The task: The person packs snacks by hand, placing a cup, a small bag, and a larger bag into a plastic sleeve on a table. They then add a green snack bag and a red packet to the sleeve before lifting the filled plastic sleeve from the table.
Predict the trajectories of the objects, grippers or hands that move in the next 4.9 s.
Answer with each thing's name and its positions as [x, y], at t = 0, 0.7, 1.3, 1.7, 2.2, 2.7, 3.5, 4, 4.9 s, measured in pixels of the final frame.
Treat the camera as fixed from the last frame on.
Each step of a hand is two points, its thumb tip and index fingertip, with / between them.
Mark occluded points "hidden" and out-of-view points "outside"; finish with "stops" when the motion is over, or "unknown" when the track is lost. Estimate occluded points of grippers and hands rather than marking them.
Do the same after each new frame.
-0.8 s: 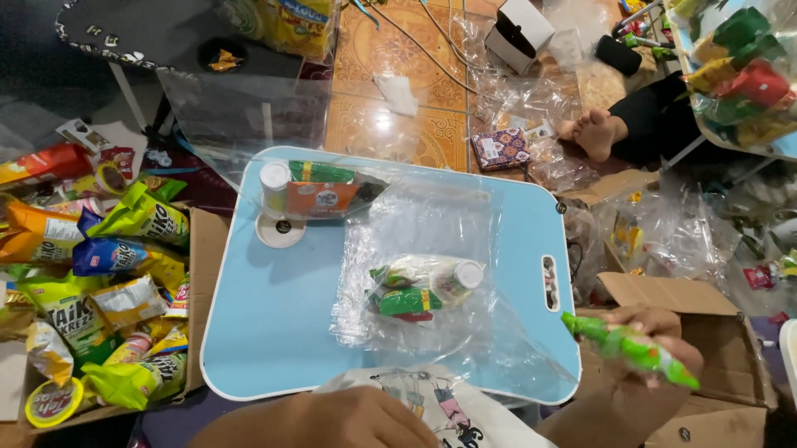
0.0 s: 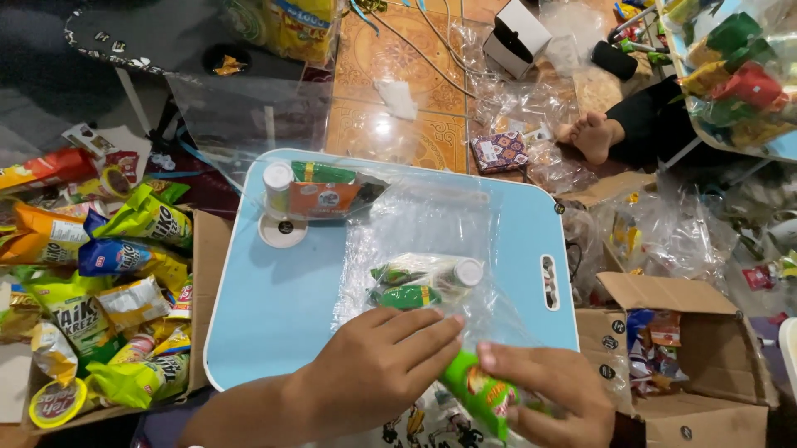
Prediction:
small green snack bag: [479, 389] [453, 310] [448, 259] [404, 272] [400, 270] [402, 269] [401, 272] [423, 274] [428, 266]
left hand: [447, 355]/[459, 343] [475, 338]/[460, 273] [389, 319]/[396, 238] [398, 309]/[403, 256] [391, 305]/[399, 259] [390, 306]/[402, 260] [393, 312]/[400, 263] [390, 310]/[399, 262] [384, 301]/[393, 270]
right hand: [491, 420]/[501, 407] [462, 325]/[456, 342] [462, 283]/[446, 269] [437, 290]/[434, 273] [455, 300]/[443, 280] [444, 297]/[437, 276] [427, 283]/[433, 281] [505, 328]/[478, 322] [520, 293]/[506, 271]

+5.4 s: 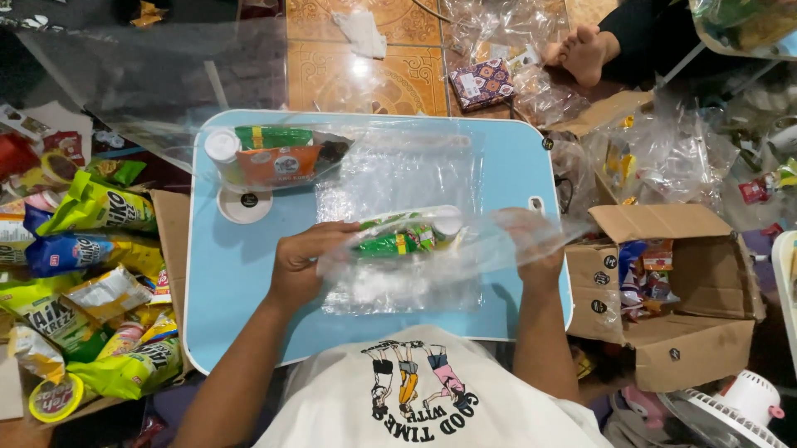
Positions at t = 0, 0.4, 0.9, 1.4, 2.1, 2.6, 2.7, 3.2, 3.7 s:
small green snack bag: [408, 230] [377, 249] [263, 200] [255, 201] stops
clear plastic sleeve filled with snacks: [406, 244] [373, 263] [266, 214] [260, 217] stops
empty clear plastic sleeves: [401, 209] [401, 209] [401, 209] [401, 209] [401, 209] [401, 209] [403, 224] [420, 212] [427, 213]
left hand: [352, 258]/[357, 245] [293, 235]/[305, 233] [167, 196]/[190, 202] [143, 183]/[185, 197] [126, 187]/[127, 180] [285, 264]/[287, 255] [340, 266]/[324, 248] [377, 272]/[369, 251] [350, 268]/[349, 261]
right hand: [502, 241]/[504, 223] [490, 216]/[479, 217] [364, 173]/[357, 178] [361, 168]/[360, 158] [372, 185]/[365, 158] [416, 245]/[422, 201] [422, 240]/[424, 198] [469, 210]/[481, 177] [513, 205]/[545, 178]

